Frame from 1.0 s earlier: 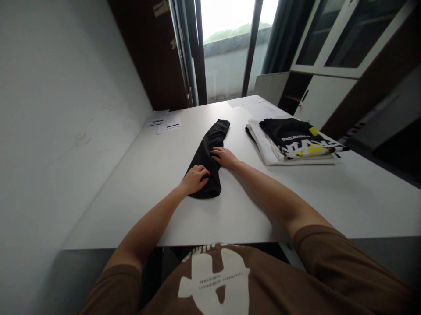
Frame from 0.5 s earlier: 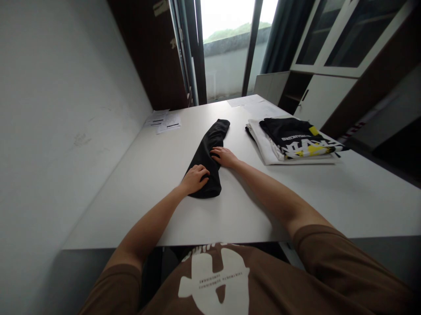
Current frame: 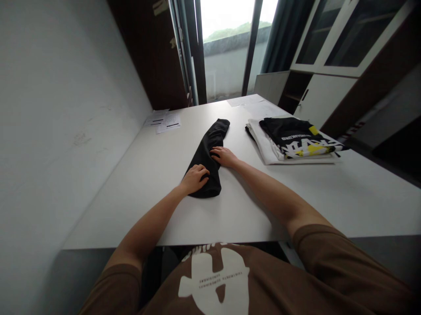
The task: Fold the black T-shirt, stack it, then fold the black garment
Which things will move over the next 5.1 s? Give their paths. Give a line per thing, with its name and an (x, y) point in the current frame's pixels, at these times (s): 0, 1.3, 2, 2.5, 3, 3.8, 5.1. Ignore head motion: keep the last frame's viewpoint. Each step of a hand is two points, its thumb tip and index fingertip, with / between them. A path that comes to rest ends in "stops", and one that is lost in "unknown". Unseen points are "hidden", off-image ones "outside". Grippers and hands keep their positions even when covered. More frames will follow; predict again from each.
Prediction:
right hand: (212, 156)/(209, 152) (212, 156)/(209, 152) (212, 157)/(209, 152) (212, 157)/(209, 152) (212, 156)/(209, 152) (212, 155)/(209, 150) (218, 152)/(220, 151)

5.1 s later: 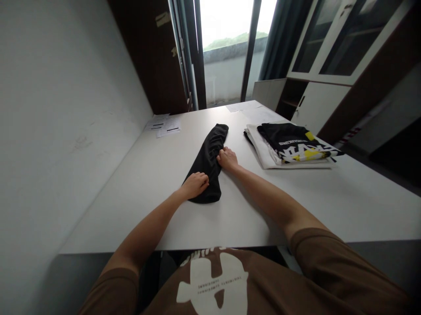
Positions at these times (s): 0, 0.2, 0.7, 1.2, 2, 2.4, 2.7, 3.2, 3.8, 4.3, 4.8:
right hand: (217, 156)/(219, 155) (216, 157)/(217, 156) (214, 159)/(216, 159) (214, 160)/(216, 158) (214, 162)/(216, 160) (219, 157)/(220, 157) (220, 153)/(220, 152) (216, 157)/(215, 152) (211, 160)/(209, 155) stops

